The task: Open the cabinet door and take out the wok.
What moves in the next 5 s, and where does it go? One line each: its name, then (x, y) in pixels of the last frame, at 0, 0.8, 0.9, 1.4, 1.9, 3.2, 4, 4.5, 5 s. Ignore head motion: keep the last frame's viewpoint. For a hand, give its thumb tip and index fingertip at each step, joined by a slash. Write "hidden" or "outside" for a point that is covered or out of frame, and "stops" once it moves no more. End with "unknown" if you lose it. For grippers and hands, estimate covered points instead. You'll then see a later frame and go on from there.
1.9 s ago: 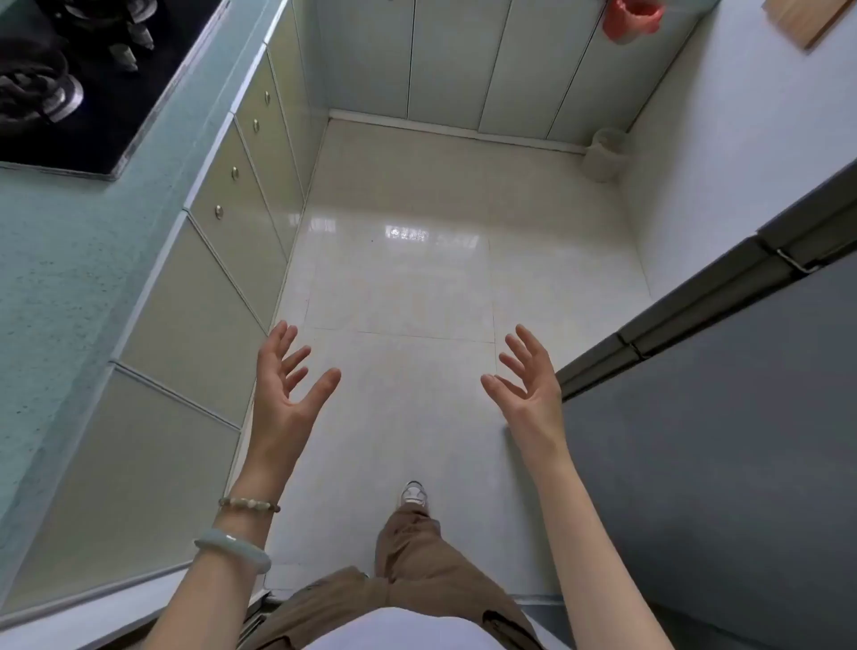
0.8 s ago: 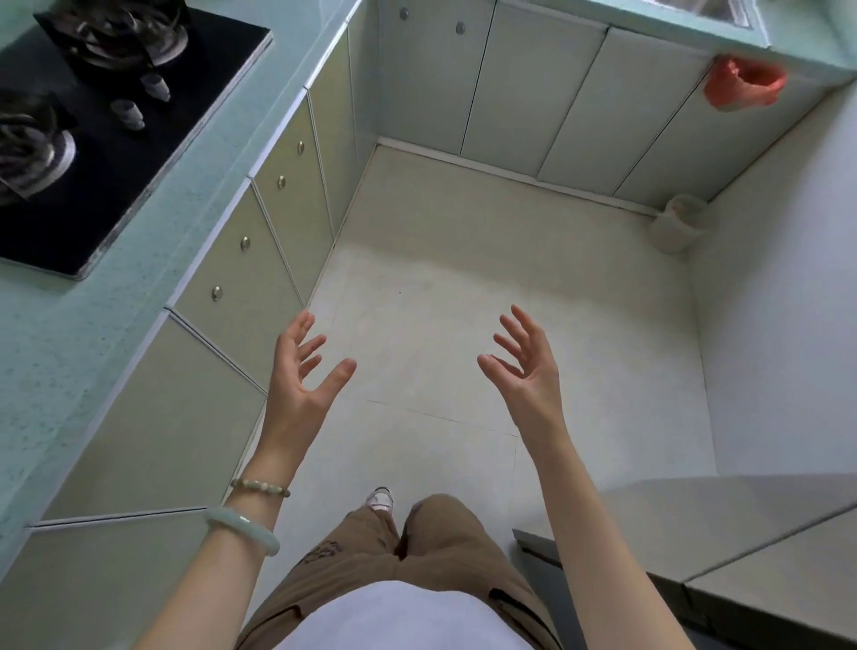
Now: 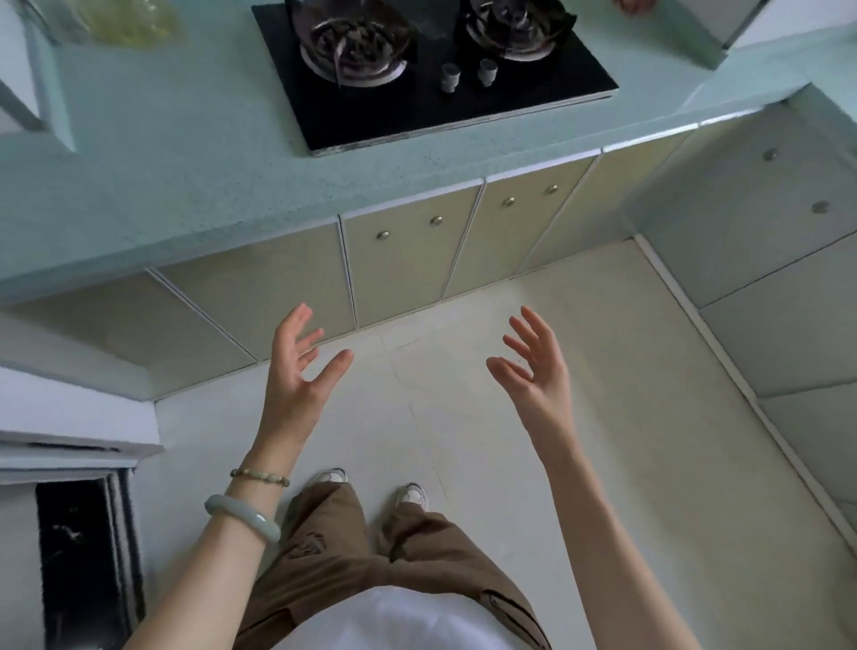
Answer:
olive cabinet door with silver trim: (141, 335) (141, 335) (141, 335) (141, 335) (141, 335) (141, 335) (141, 335) (141, 335) (82, 333)
left hand: (351, 352)/(314, 304) (77, 422)/(21, 385) (52, 418)/outside (20, 368)/outside outside outside (154, 328)/(136, 306) (116, 289)/(119, 272) (117, 292)/(126, 274)
right hand: (489, 361)/(519, 309) (270, 353)/(281, 285) (247, 353)/(260, 285) (199, 315)/(204, 251) (166, 283)/(175, 229) (150, 327)/(168, 275) (201, 325)/(207, 290) (206, 324)/(202, 287) (205, 334)/(194, 297)

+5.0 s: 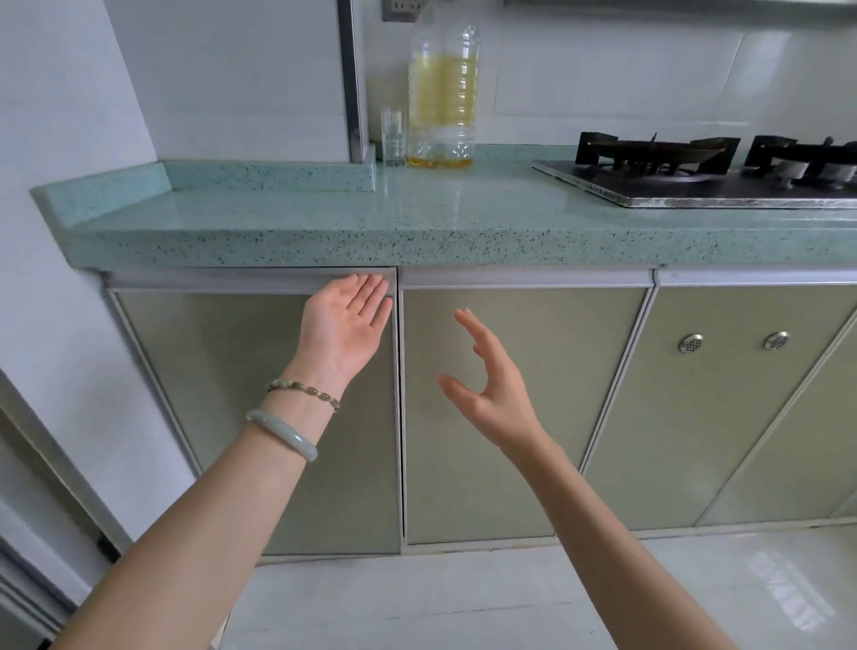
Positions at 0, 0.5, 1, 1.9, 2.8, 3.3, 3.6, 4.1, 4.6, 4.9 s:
olive cabinet door with silver trim: (257, 389) (241, 512) (101, 578) (108, 557) (256, 544) stops
olive cabinet door with silver trim: (516, 395) (516, 395) (516, 395) (516, 395) (509, 417) (521, 465) (569, 486) (670, 483) (693, 467) (698, 475)
left hand: (362, 281)/(376, 274) (149, 418)/(228, 388) outside outside (429, 420)/(398, 371) (460, 487)/(447, 484) (566, 587)/(552, 551) outside/(781, 619) outside/(841, 599) (724, 613)/(692, 518)
right hand: (443, 380)/(453, 314) (249, 421)/(228, 353) outside (8, 507)/outside (428, 357)/(394, 335) (486, 438)/(445, 418) (615, 521)/(550, 493) outside/(847, 581) outside outside/(814, 566)

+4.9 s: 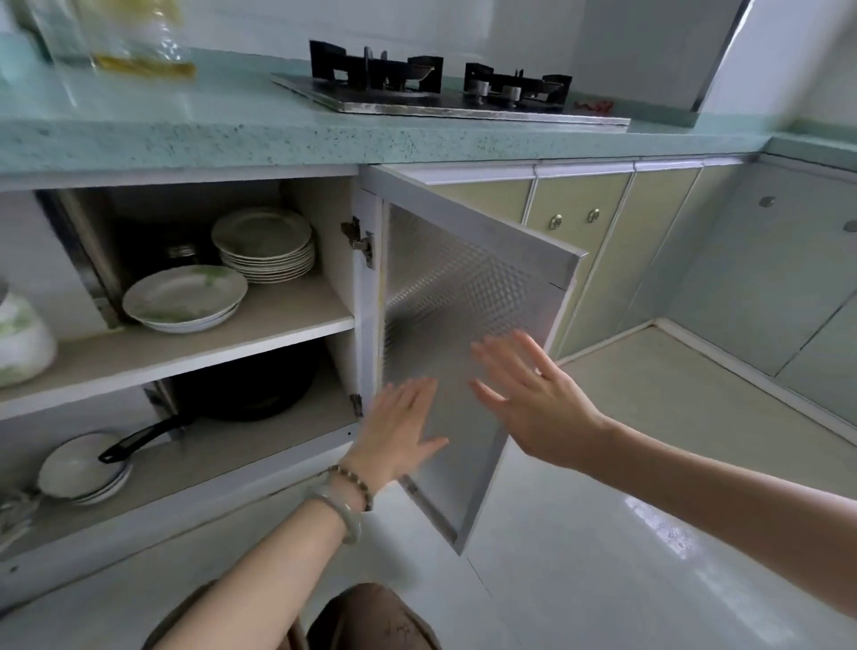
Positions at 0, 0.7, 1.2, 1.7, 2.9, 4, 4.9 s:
olive cabinet door with silver trim: (455, 348) (482, 335) stops
black wok with long handle: (248, 382) (248, 382) (248, 382) (246, 383) (225, 453) (238, 469) (184, 407)
left hand: (450, 431)/(431, 374) (150, 469)/(103, 441) (187, 454)/(164, 422) (167, 444)/(154, 441) (99, 535)/(74, 544) (123, 545)/(93, 552) (15, 522)/outside
right hand: (514, 399)/(488, 373) (297, 435)/(285, 403) (294, 436)/(284, 414) (304, 433)/(293, 415) (314, 438)/(302, 437) (333, 457)/(340, 459) (323, 406)/(333, 407)

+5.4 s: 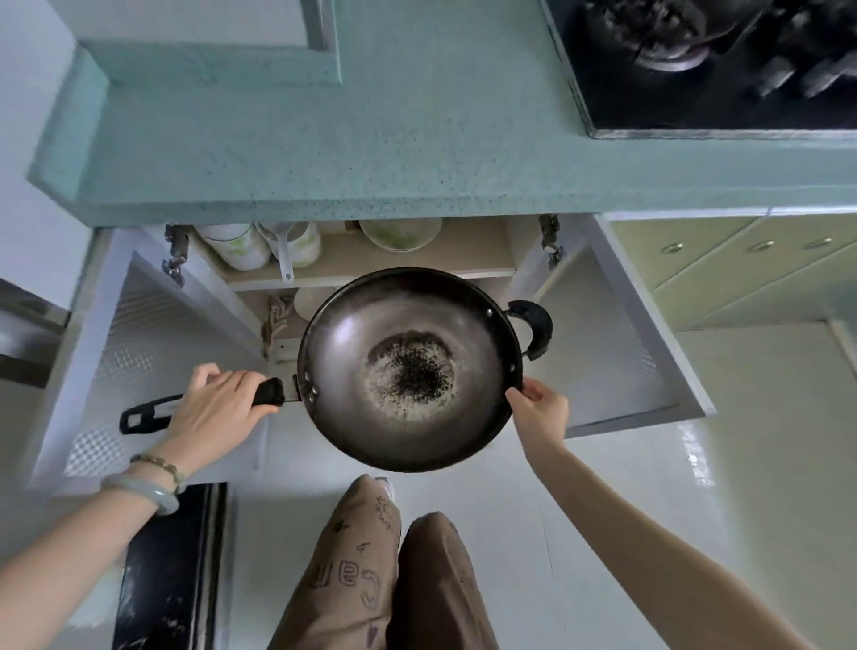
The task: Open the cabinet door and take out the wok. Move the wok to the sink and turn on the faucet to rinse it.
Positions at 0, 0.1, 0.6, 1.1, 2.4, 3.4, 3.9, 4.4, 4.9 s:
black wok with long handle: (410, 369) (412, 378) (491, 342) (706, 319) outside outside outside outside outside
left hand: (269, 415)/(254, 396) (258, 427)/(242, 406) (301, 348)/(267, 311) (516, 232)/(489, 204) outside outside outside outside outside
right hand: (515, 401)/(519, 407) (526, 412)/(531, 422) (666, 426)/(658, 429) outside outside outside outside outside outside

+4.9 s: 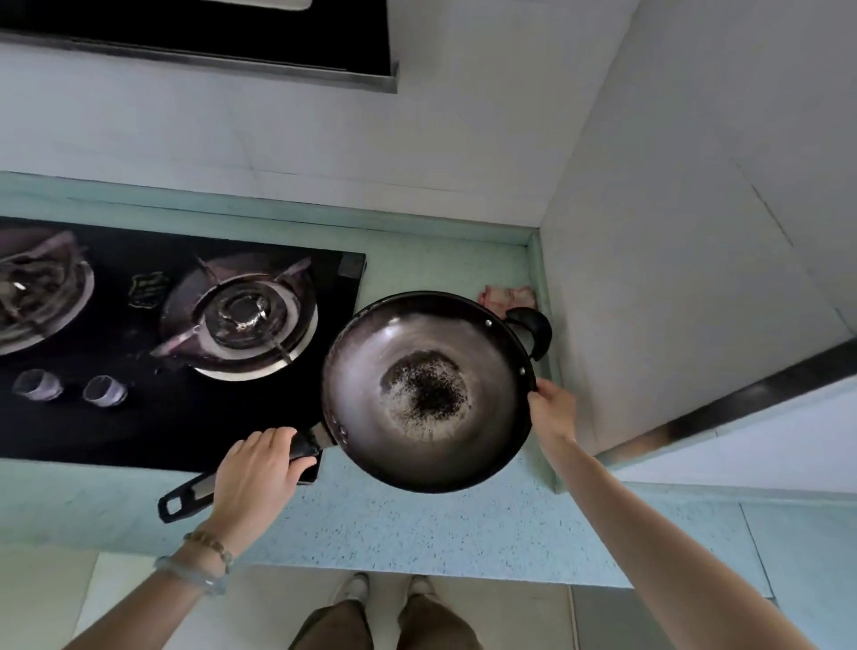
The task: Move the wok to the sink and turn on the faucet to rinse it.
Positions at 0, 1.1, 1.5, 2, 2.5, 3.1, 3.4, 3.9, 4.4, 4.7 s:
black wok with long handle: (428, 391) (423, 384) (427, 385) (430, 387) (430, 387) (425, 377) (424, 376) (436, 422) outside outside
left hand: (315, 463)/(280, 458) (422, 545)/(418, 542) (457, 540)/(474, 550) (382, 456)/(388, 450) (364, 305)/(374, 305) (436, 264)/(429, 266) (428, 265)/(427, 269) (440, 287)/(437, 288) (496, 423)/(493, 430) (620, 615)/(604, 631)
right hand: (534, 405)/(523, 405) (488, 485)/(496, 459) (470, 543)/(490, 525) (485, 541)/(490, 522) (480, 535)/(490, 524) (455, 564)/(477, 554) (464, 562)/(472, 560) outside outside outside

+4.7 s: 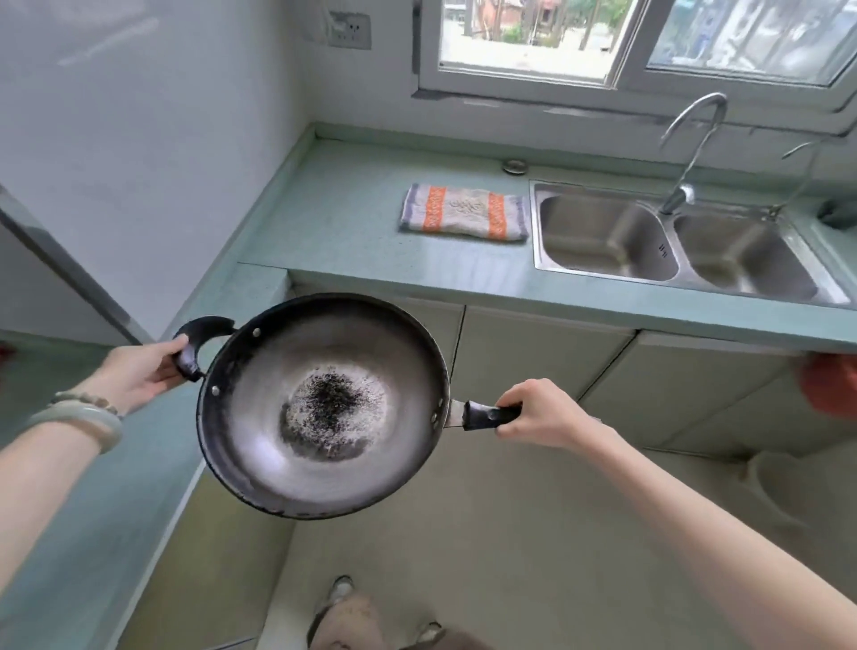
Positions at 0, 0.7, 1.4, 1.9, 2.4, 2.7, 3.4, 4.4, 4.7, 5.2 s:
black wok with long handle: (323, 405) (550, 285) (618, 225) (615, 214) (603, 225) (597, 228) stops
left hand: (185, 341)/(186, 353) (461, 219)/(459, 222) (536, 180)/(535, 182) (537, 183)/(536, 185) (542, 189)/(529, 194) (544, 188)/(535, 192) (544, 189)/(531, 190) (550, 204)/(540, 205) stops
right hand: (506, 431)/(503, 426) (700, 351)/(692, 351) (741, 266)/(743, 265) (718, 244)/(715, 246) (693, 266)/(687, 258) (680, 275)/(676, 272) (671, 271)/(677, 274) (688, 197)/(682, 207) (676, 203)/(674, 202) (686, 192)/(677, 205)

